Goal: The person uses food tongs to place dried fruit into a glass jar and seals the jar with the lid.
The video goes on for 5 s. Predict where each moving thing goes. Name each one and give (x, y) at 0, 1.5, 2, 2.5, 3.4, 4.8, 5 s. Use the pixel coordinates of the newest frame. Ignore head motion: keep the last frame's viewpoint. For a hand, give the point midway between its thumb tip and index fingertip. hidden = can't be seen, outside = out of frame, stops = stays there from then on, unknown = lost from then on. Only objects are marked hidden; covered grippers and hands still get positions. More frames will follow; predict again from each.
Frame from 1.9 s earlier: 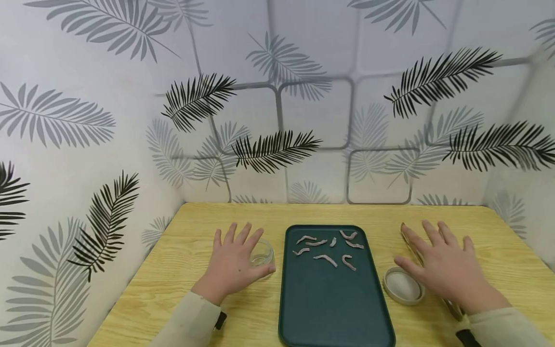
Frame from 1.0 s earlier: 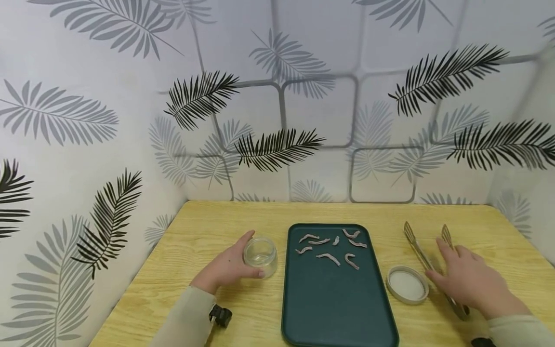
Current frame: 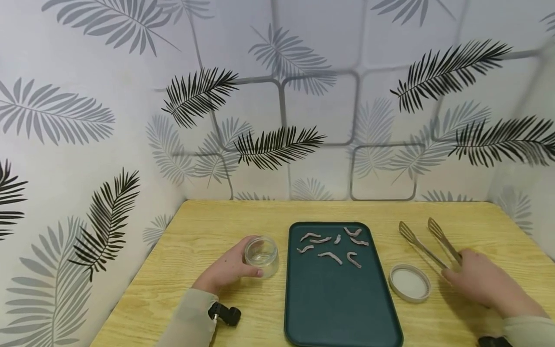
metal food tongs: (439, 253) (370, 244) (369, 244) (365, 242) (310, 243) (323, 238) (336, 233)
right hand: (439, 255) (377, 246) (377, 247) (373, 245) (326, 245) (336, 240) (347, 237)

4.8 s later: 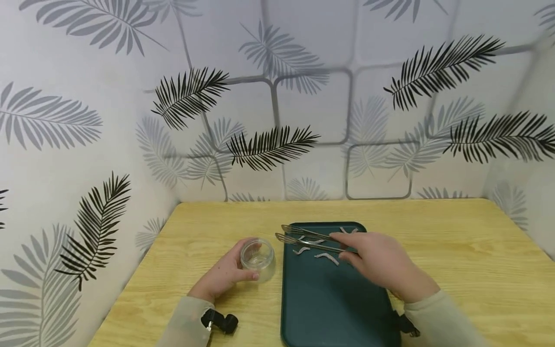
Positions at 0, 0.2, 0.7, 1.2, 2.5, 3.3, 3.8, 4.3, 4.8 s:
metal food tongs: (317, 240) (331, 235) (347, 235) (351, 240) (343, 240) (303, 250) (297, 251) (315, 241) (337, 234)
wavy dried fruit strip: (314, 242) (314, 242) (314, 242) (314, 242) (308, 238) (264, 248) hidden hidden hidden
right hand: (331, 241) (343, 237) (357, 236) (360, 240) (359, 239) (323, 250) (315, 252) (328, 242) (345, 236)

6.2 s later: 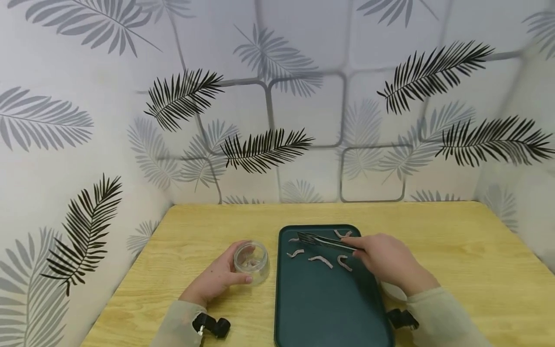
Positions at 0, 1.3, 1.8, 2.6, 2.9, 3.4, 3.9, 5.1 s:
metal food tongs: (332, 243) (290, 252) (293, 248) (319, 237) (329, 242) (328, 252) (325, 252) (319, 257)
arched dried fruit strip: (297, 239) (254, 249) hidden hidden hidden hidden hidden hidden
right hand: (342, 241) (310, 252) (313, 250) (335, 237) (340, 242) (340, 248) (338, 249) (331, 253)

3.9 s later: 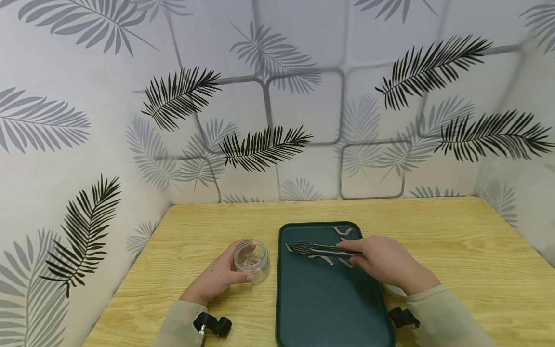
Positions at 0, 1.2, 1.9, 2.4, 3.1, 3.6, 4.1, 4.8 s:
metal food tongs: (325, 250) (319, 254) (317, 259) (321, 257) (326, 249) (302, 237) (290, 248) (303, 244)
crooked dried fruit strip: (291, 249) (289, 251) (286, 259) (292, 262) (296, 255) (270, 238) (257, 251) hidden
right hand: (338, 247) (331, 251) (330, 257) (336, 255) (339, 246) (323, 241) (310, 249) (319, 244)

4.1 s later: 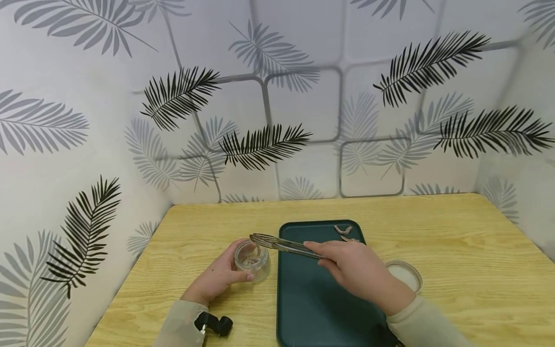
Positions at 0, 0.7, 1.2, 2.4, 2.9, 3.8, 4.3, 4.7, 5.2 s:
metal food tongs: (290, 247) (303, 243) (330, 230) (345, 250) (345, 248) (307, 235) (288, 232) (281, 234) (289, 234)
long dried fruit strip: (320, 253) (320, 253) (320, 253) (317, 250) (315, 249) (278, 237) (257, 236) (251, 240) hidden
right hand: (310, 248) (319, 243) (344, 233) (358, 248) (356, 247) (324, 237) (306, 232) (300, 233) (305, 233)

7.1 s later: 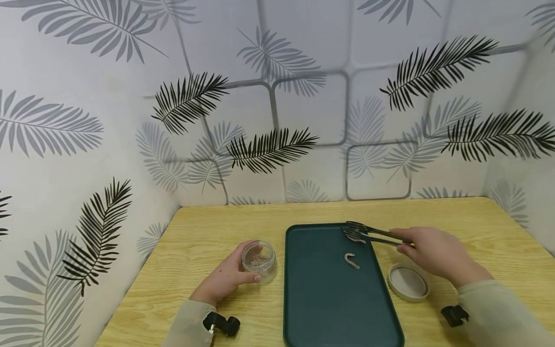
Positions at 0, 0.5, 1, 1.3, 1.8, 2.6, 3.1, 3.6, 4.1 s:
metal food tongs: (379, 235) (377, 236) (372, 236) (360, 238) (334, 243) (296, 247) (292, 249) (321, 240) (350, 233)
V-shaped dried fruit strip: (350, 231) (347, 230) (339, 230) (327, 231) (300, 237) (262, 247) hidden hidden hidden
right hand: (384, 236) (383, 236) (379, 236) (370, 240) (349, 244) (316, 245) (311, 247) (336, 241) (361, 235)

